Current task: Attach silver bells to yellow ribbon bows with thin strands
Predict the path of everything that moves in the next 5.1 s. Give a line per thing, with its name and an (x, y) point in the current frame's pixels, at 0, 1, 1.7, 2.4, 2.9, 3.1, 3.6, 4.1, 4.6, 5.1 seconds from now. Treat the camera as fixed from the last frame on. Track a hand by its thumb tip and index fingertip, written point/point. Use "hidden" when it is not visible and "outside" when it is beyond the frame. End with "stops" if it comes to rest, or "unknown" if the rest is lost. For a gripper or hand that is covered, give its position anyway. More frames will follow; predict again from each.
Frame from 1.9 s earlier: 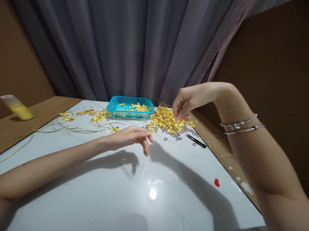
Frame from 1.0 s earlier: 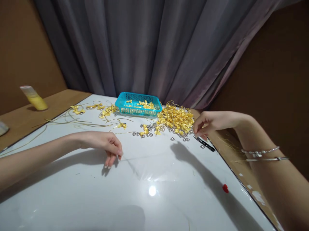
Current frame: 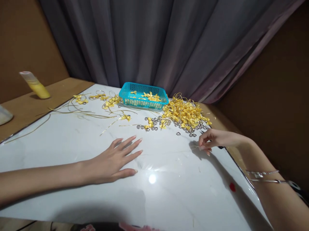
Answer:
thin gold strand: (162, 150) (163, 154) (168, 151) (169, 153) (165, 153) (165, 153) (166, 152) (202, 141) (205, 124) (157, 107)
left hand: (133, 172)/(142, 152) (132, 160)/(142, 142) (143, 159)/(155, 149) (124, 154)/(138, 149) (120, 151)/(134, 144) (126, 166)/(141, 152) (129, 156)/(142, 140) (213, 148)/(208, 160) (206, 124)/(205, 135) (147, 84)/(148, 85)
right hand: (201, 149)/(205, 152) (204, 155)/(207, 158) (206, 156)/(211, 159) (209, 158)/(213, 161) (207, 158)/(212, 161) (207, 158)/(212, 161) (208, 156)/(213, 159) (206, 146)/(207, 147) (207, 108)/(192, 113) (174, 121)/(170, 130)

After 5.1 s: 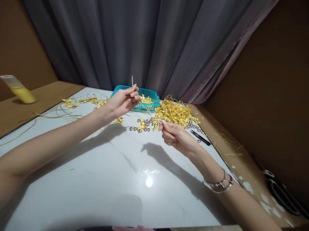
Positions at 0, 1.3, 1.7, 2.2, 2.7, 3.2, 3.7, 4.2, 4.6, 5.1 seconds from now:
thin gold strand: (146, 109) (129, 138) (130, 141) (132, 138) (128, 142) (129, 144) (129, 143) (129, 144) (128, 144) (100, 126)
left hand: (136, 87)/(137, 89) (100, 118)/(107, 117) (102, 119)/(108, 119) (101, 119)/(108, 119) (101, 118)/(108, 119) (100, 118)/(108, 118) (100, 118)/(107, 118) (100, 118)/(107, 118) (100, 118)/(107, 118) (103, 119)/(108, 119)
right hand: (161, 121)/(159, 130) (151, 150)/(157, 163) (153, 150)/(161, 164) (158, 146)/(167, 156) (152, 155)/(157, 153) (155, 155)/(161, 155) (156, 157)/(160, 155) (157, 156)/(161, 157) (155, 155)/(158, 154) (104, 125)/(102, 126)

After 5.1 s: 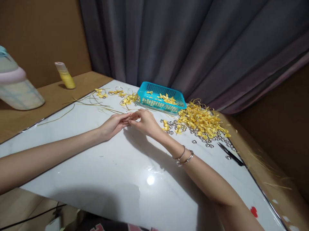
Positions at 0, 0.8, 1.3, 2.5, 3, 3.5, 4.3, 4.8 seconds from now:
thin gold strand: (128, 121) (128, 120) (130, 118) (138, 134) (134, 135) stops
left hand: (131, 114)/(136, 115) (131, 114)/(135, 116) (131, 111)/(135, 112) (119, 101)/(125, 101) (122, 105)/(127, 107) (119, 104)/(125, 105) stops
right hand: (132, 121)/(129, 121) (133, 120)/(131, 124) (133, 121)/(132, 124) (162, 154)/(166, 163) (154, 163)/(150, 148) (149, 173)/(149, 165) (153, 177)/(151, 161) (156, 177)/(153, 162)

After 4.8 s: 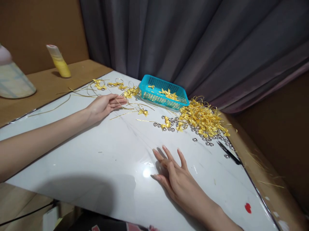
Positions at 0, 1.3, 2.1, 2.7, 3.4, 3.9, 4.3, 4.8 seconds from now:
thin gold strand: (134, 130) (133, 130) (134, 131) (134, 130) (130, 102) (146, 121) (151, 85) (150, 126)
left hand: (118, 96)/(123, 97) (117, 96)/(122, 98) (114, 95)/(121, 97) (115, 96)/(120, 97) (125, 84)/(133, 86) (129, 97)/(135, 97) (156, 70)/(167, 79) (120, 92)/(128, 92)
right hand: (158, 175)/(154, 159) (156, 170)/(156, 161) (159, 175)/(157, 162) (156, 168)/(156, 157) (136, 116)/(140, 130) (161, 144)/(163, 138) (148, 103)/(144, 111) (179, 147)/(178, 158)

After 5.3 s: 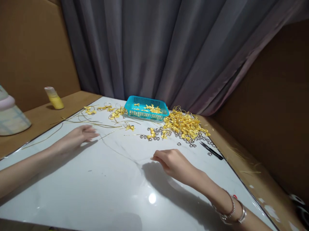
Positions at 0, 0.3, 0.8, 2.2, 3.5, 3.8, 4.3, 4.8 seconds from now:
thin gold strand: (125, 155) (146, 157) (160, 160) (160, 152) (158, 159) stops
left hand: (103, 133)/(99, 126) (153, 157)/(154, 158) (161, 157)/(157, 165) (157, 161)/(156, 168) (160, 159)/(158, 166) (160, 159)/(157, 166) (159, 160)/(157, 166) (158, 157)/(157, 163)
right hand: (159, 159)/(156, 165) (159, 159)/(149, 160) (166, 160)/(163, 168) (163, 140)/(168, 145) (159, 164)/(154, 165) (159, 163)/(157, 168) (157, 163)/(156, 172) (159, 161)/(162, 172)

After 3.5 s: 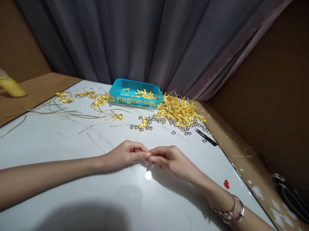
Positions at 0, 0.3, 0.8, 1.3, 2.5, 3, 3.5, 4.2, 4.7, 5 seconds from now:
thin gold strand: (148, 154) (148, 154) (149, 155) (148, 152) (147, 151) (147, 149) (148, 149) (147, 148) (148, 147) (150, 152)
left hand: (151, 154)/(149, 161) (151, 153)/(148, 160) (149, 154)/(148, 161) (149, 151)/(148, 157) (148, 148)/(146, 155) (150, 147)/(146, 155) (151, 146)/(142, 155) (151, 145)/(144, 154) (151, 146)/(149, 153) (151, 150)/(154, 156)
right hand: (150, 159)/(144, 161) (150, 157)/(148, 163) (148, 157)/(147, 167) (150, 155)/(153, 168) (149, 154)/(146, 156) (152, 154)/(144, 153) (152, 155)/(141, 152) (152, 154)/(142, 151) (154, 151)/(147, 154) (151, 153)/(150, 165)

